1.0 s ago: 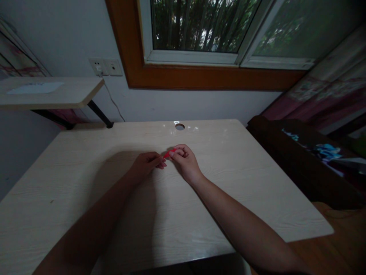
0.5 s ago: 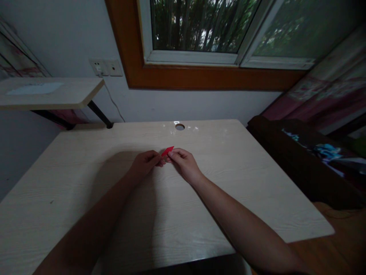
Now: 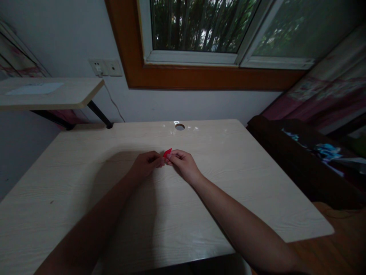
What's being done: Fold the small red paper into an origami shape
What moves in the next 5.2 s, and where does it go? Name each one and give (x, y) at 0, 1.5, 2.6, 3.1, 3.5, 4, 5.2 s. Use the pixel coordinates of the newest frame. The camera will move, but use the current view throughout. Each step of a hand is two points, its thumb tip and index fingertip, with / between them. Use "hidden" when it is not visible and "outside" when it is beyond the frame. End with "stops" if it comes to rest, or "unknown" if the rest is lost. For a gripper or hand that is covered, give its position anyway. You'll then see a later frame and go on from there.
left hand: (164, 159)/(162, 163) (164, 160)/(160, 155) (163, 160)/(160, 158) (162, 160)/(160, 159) (163, 160)/(160, 158) (163, 158)/(161, 155) (162, 157)/(158, 152)

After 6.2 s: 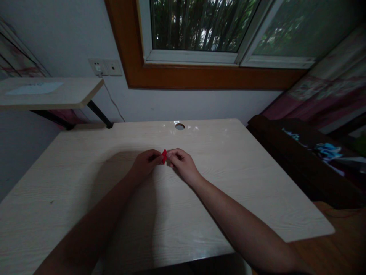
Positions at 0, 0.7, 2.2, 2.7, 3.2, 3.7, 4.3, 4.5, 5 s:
left hand: (164, 158)/(162, 160) (164, 159)/(163, 161) (163, 156)/(162, 162) (165, 161)/(164, 165) (165, 163)/(165, 167) (164, 162)/(164, 166) (160, 155)/(160, 157) stops

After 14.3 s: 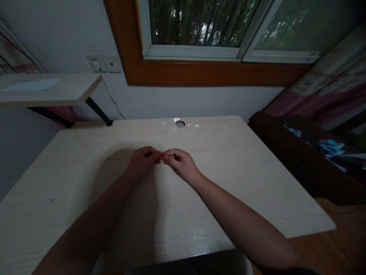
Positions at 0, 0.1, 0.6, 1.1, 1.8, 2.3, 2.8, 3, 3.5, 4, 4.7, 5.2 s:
right hand: (164, 157)/(164, 158) (165, 157)/(164, 158) (166, 156)/(165, 159) (165, 157)/(164, 160) (166, 156)/(165, 158) (170, 151)/(169, 152) (168, 153)/(167, 153) (167, 155)/(166, 154) (168, 155)/(168, 155) (167, 155)/(167, 154) stops

